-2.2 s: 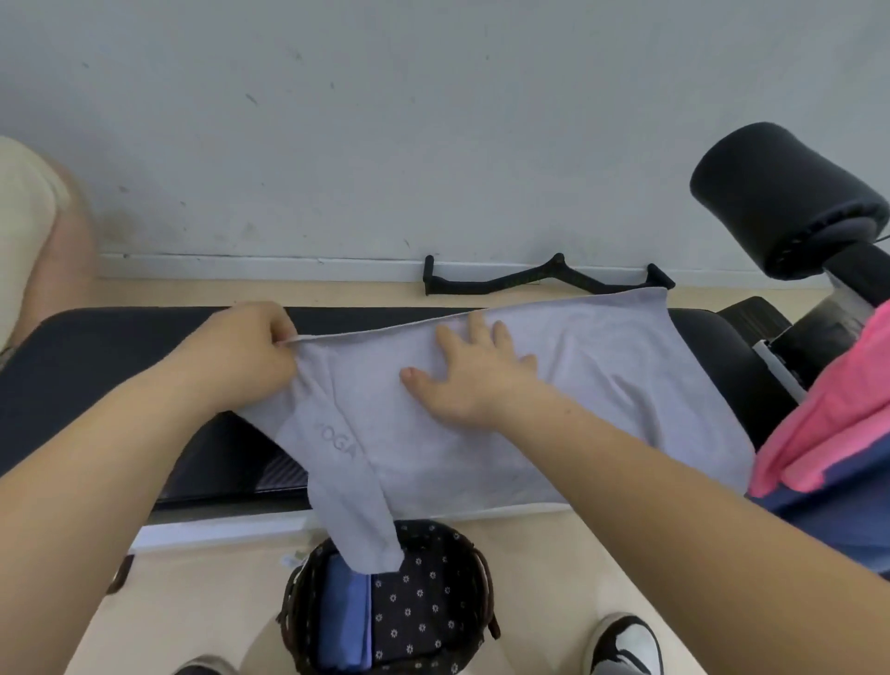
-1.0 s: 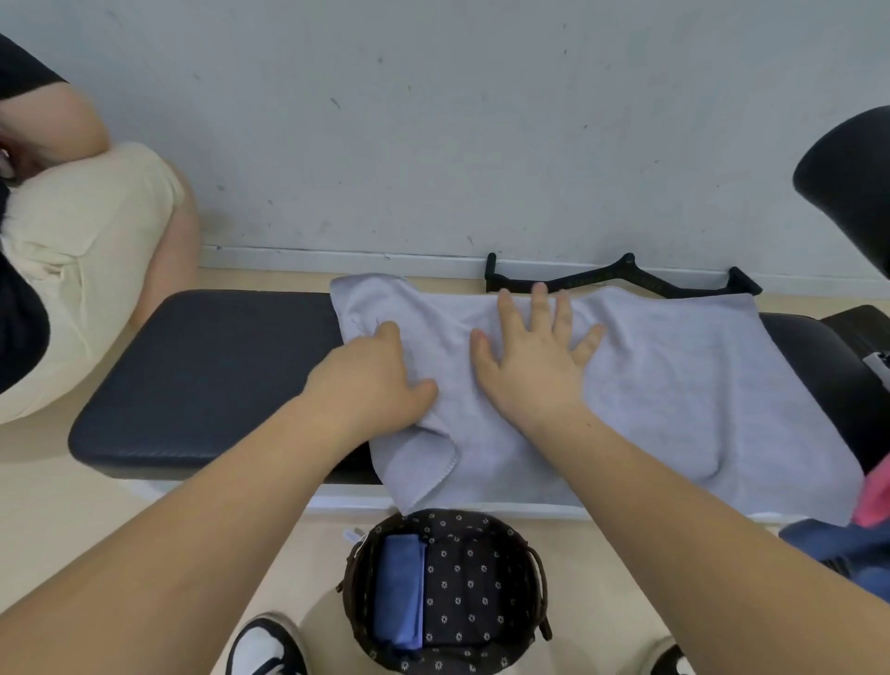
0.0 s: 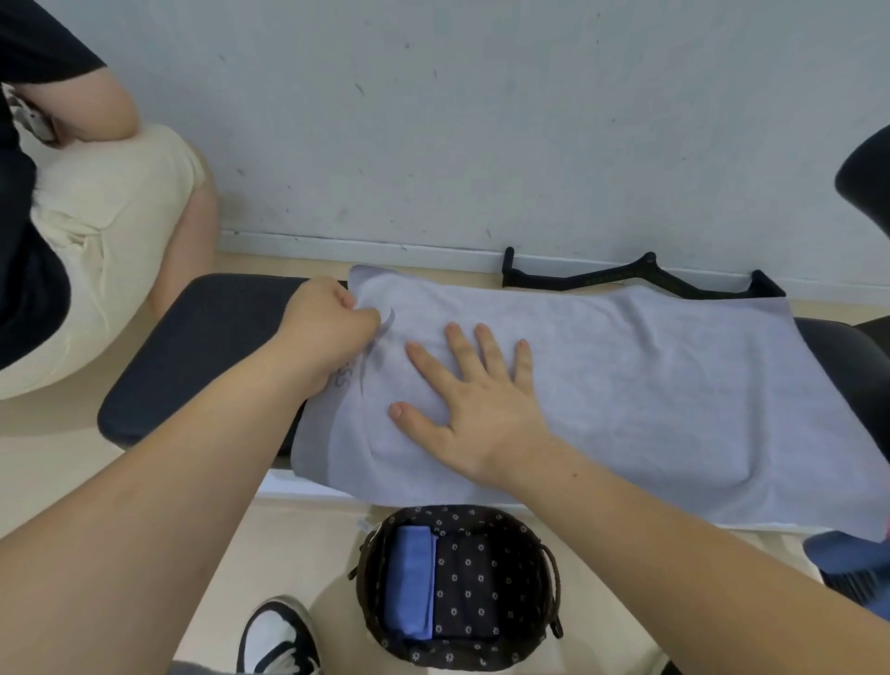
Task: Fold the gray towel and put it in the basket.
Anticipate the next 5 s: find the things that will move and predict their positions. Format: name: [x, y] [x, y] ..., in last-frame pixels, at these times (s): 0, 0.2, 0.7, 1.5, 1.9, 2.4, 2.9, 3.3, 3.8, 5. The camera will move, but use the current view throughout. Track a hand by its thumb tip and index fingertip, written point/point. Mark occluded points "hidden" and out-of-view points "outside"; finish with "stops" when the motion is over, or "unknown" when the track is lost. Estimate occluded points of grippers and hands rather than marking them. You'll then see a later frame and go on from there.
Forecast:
gray towel: [584, 397] [561, 388] [572, 397] [650, 416] [679, 422] [669, 425] [681, 431] [673, 425] [683, 417] [595, 395]
left hand: [366, 317]/[358, 317] [346, 305]/[325, 300] [366, 311]/[359, 320] [603, 313]/[598, 313] [721, 325]/[741, 300] [774, 347]/[781, 347] [818, 349]/[801, 328] [722, 334]/[733, 314] [589, 345]/[579, 351] [498, 320]/[486, 337]
right hand: [398, 406]/[414, 340] [412, 389]/[432, 329] [442, 380]/[439, 344] [715, 452]/[722, 441] [851, 488]/[814, 459] [837, 477]/[849, 488] [832, 505]/[853, 538] [819, 502]/[814, 526] [862, 410]/[852, 419] [631, 390]/[635, 376]

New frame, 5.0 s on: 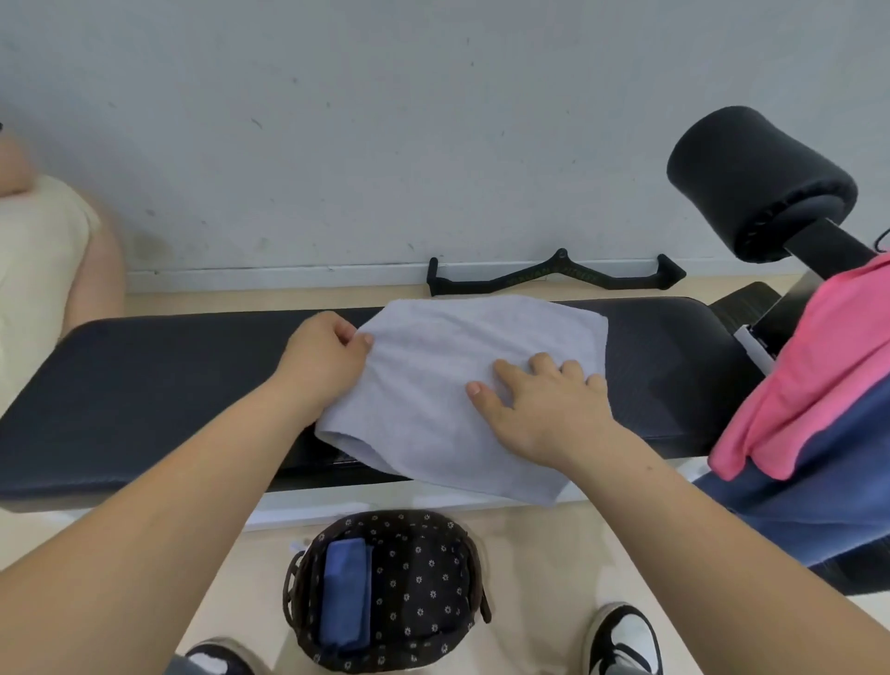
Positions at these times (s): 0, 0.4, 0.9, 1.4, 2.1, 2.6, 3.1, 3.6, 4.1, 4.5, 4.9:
gray towel: [466, 390] [470, 396] [493, 396] [510, 440] [486, 433] [474, 401] [478, 385] [478, 385] [477, 379] [479, 379] [474, 370]
left hand: [366, 333]/[357, 349] [380, 405]/[366, 424] [434, 341]/[433, 329] [559, 369]/[566, 365] [397, 370]/[375, 361] [363, 303]/[373, 305] [444, 504]/[447, 440] [397, 495]/[434, 460] [424, 464]/[428, 452] [441, 454]/[450, 445] [359, 435]/[378, 444]
right hand: [477, 381]/[497, 367] [515, 362]/[525, 336] [584, 396]/[625, 416] [611, 423]/[620, 421] [610, 332]/[599, 323] [560, 292]/[550, 285] [495, 420]/[511, 404] [503, 500]/[524, 419] [497, 498]/[489, 455] [469, 452]/[481, 469] [601, 443]/[568, 441]

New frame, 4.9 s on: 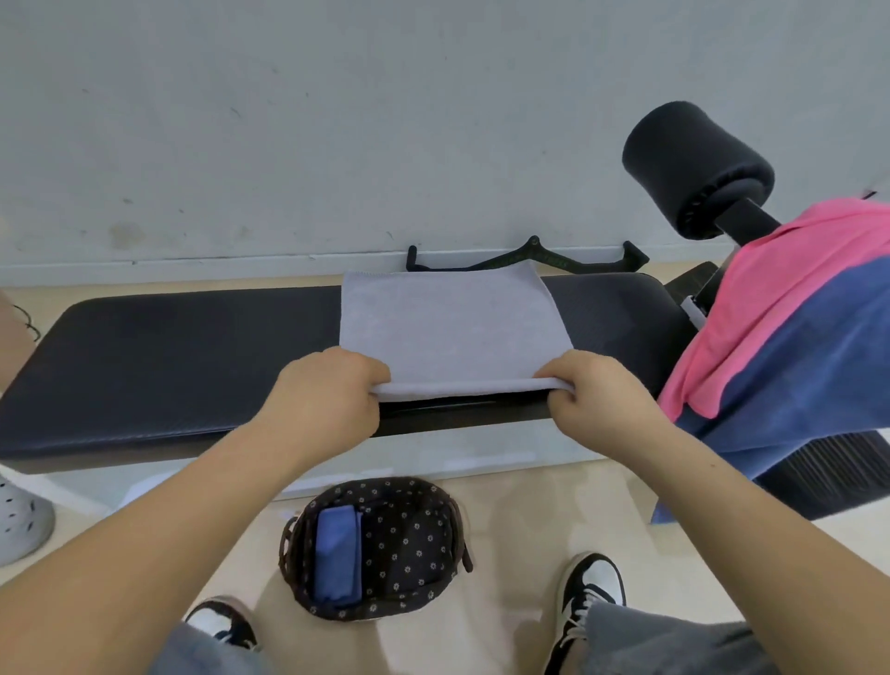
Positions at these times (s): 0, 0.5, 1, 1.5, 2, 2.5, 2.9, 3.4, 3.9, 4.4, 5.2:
gray towel: [452, 334] [467, 369] [454, 345] [456, 347] [447, 340] [467, 356] [488, 344] [496, 356] [472, 351] [511, 345] [508, 376]
left hand: [352, 388]/[369, 397] [340, 370]/[349, 384] [350, 307]/[341, 324] [370, 324]/[356, 328] [370, 296]/[373, 309] [437, 301]/[443, 291] [552, 348]/[543, 335] [476, 337]/[443, 347] [457, 341]/[450, 339] [515, 333]/[509, 319] [527, 361]/[500, 354]
right hand: [562, 391]/[535, 392] [593, 350]/[584, 369] [543, 297]/[540, 304] [523, 302]/[527, 276] [454, 350]/[459, 312] [508, 310]/[513, 329] [536, 313]/[535, 342] [535, 330]/[540, 340] [479, 370]/[486, 321] [496, 381]/[503, 328] [524, 357]/[516, 371]

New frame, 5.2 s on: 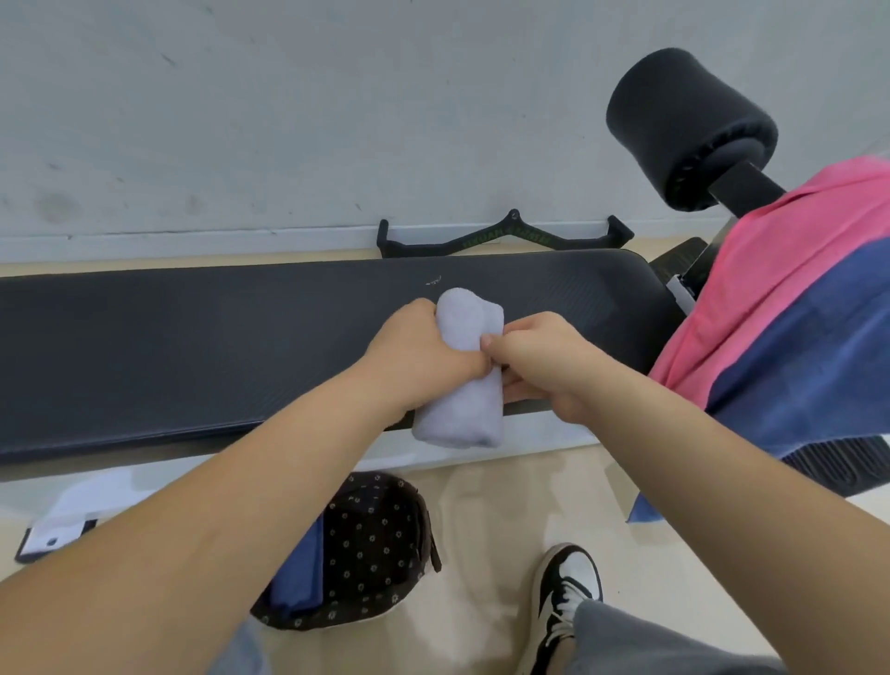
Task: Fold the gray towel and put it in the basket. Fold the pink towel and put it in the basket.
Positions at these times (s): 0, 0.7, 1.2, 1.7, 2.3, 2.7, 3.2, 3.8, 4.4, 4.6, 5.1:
gray towel: [463, 373] [337, 536] [348, 544] [338, 536] stops
pink towel: [758, 271] [758, 271] [758, 271] [758, 271] [758, 271] [758, 271] [758, 271] [758, 271] [758, 271] [777, 249] [666, 214]
left hand: [489, 352]/[459, 343] [331, 526]/[348, 489] [338, 529]/[331, 505] [302, 544]/[307, 528] [328, 565]/[340, 519] [328, 572]/[356, 502] [330, 561]/[362, 509] [499, 460]/[521, 425] [857, 242]/[833, 227] [861, 224]/[820, 213] [618, 64]/[621, 76]
right hand: [487, 347]/[479, 363] [342, 560]/[341, 549] [361, 565]/[359, 549] [349, 558]/[339, 547] [337, 547]/[339, 545] [375, 538]/[369, 533] [389, 506]/[386, 517] [523, 421]/[522, 439] outside outside [822, 251]/[838, 247]

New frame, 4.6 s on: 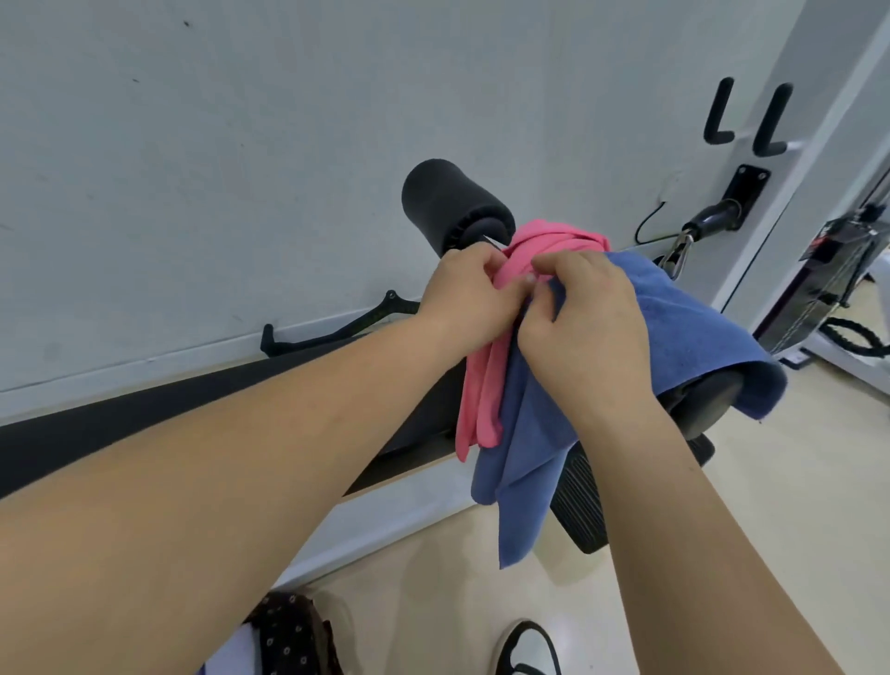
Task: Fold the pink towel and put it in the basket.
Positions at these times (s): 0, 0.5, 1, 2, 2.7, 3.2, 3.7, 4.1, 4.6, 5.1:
pink towel: [508, 299] [416, 291] [171, 428] [163, 534] [191, 512] [220, 466] [211, 459] [192, 458] [167, 462] [167, 462]
left hand: [530, 275]/[513, 271] [314, 197]/[319, 205] [117, 285]/[91, 278] [104, 462]/[112, 433] outside [31, 425]/[40, 425] outside outside [148, 456]/[147, 416] [290, 395]/[315, 366]
right hand: [548, 284]/[534, 269] [499, 302]/[524, 294] [175, 317]/[177, 242] [339, 413]/[316, 411] [388, 395]/[382, 393] [341, 356]/[341, 351] [237, 389]/[253, 357] [127, 466]/[177, 406] [155, 428]/[177, 409] [423, 378]/[445, 364]

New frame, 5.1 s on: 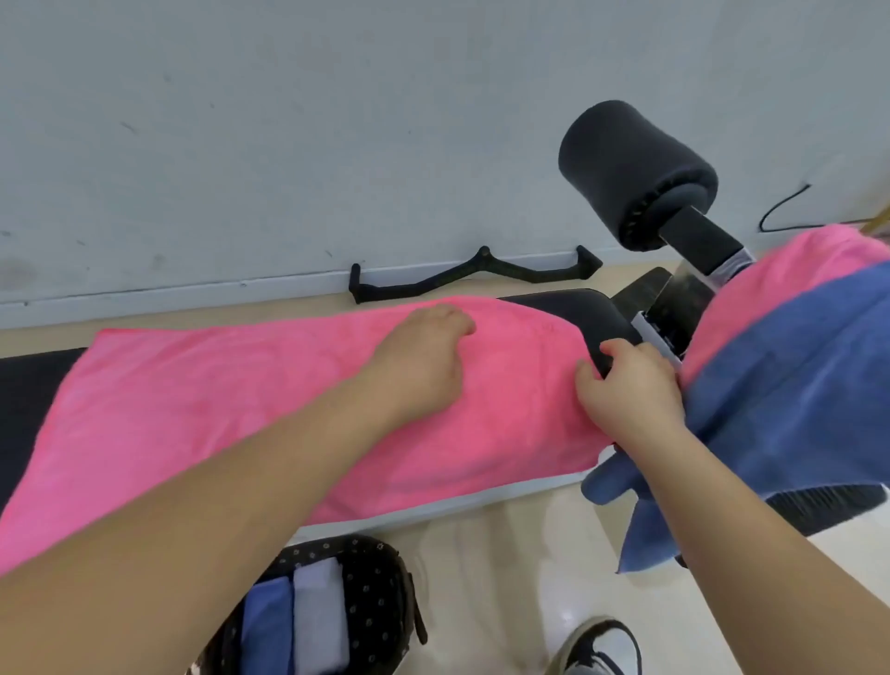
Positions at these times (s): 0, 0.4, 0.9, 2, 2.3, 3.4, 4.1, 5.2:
pink towel: [327, 411] [436, 430] [435, 411] [464, 443] [484, 426] [253, 412] [281, 429] [391, 433]
left hand: [440, 359]/[463, 331] [529, 333]/[537, 330] [514, 269]/[543, 256] [557, 339]/[581, 339] [563, 258]/[572, 266] [68, 335]/[139, 317] [184, 398]/[173, 373] [271, 392]/[259, 399]
right hand: [581, 364]/[599, 351] [583, 354]/[590, 360] [580, 347]/[588, 342] [605, 428]/[597, 436] [643, 432]/[644, 429] outside/[63, 534] [371, 367]/[376, 372] [546, 413]/[554, 420]

